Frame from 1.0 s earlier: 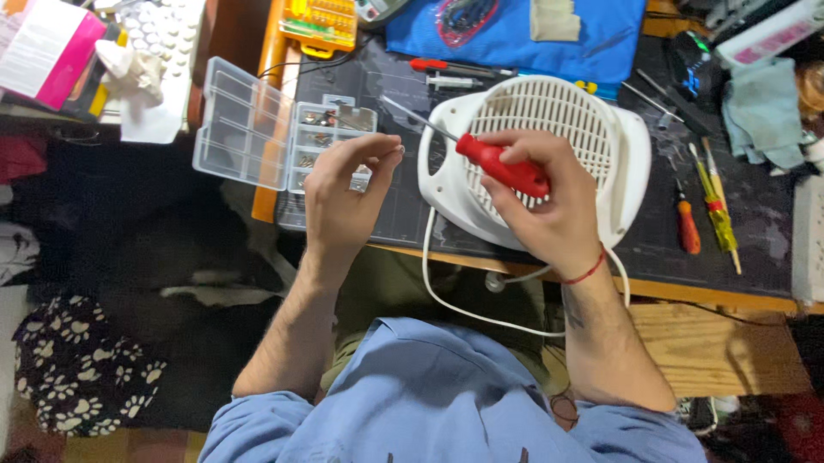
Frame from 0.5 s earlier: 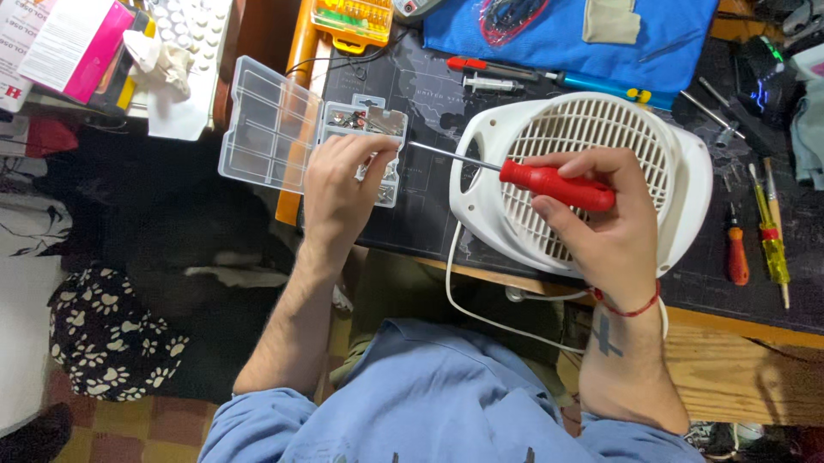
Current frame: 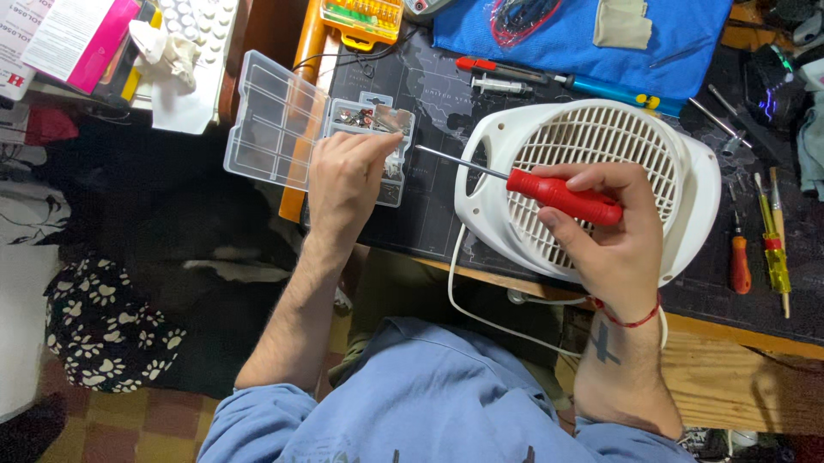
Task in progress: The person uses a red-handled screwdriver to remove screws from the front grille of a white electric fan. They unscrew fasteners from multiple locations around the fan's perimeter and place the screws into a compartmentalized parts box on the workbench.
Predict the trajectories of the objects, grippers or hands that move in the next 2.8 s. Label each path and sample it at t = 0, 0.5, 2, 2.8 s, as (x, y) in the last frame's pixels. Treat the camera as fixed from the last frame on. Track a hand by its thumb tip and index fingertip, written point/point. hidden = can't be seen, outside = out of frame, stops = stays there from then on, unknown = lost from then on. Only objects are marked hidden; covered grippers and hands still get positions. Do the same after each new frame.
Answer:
red-handled screwdriver: (528, 184) (630, 184) outside outside
white electric fan: (588, 190) (588, 190) (620, 197) (643, 212)
small metal screw: (418, 147) (494, 117) hidden (724, 233)
left hand: (392, 146)/(399, 139) (435, 132)/(446, 117) (700, 243)/(707, 152) (576, 267)/(652, 280)
right hand: (541, 210)/(578, 187) (643, 217)/(687, 187) outside outside

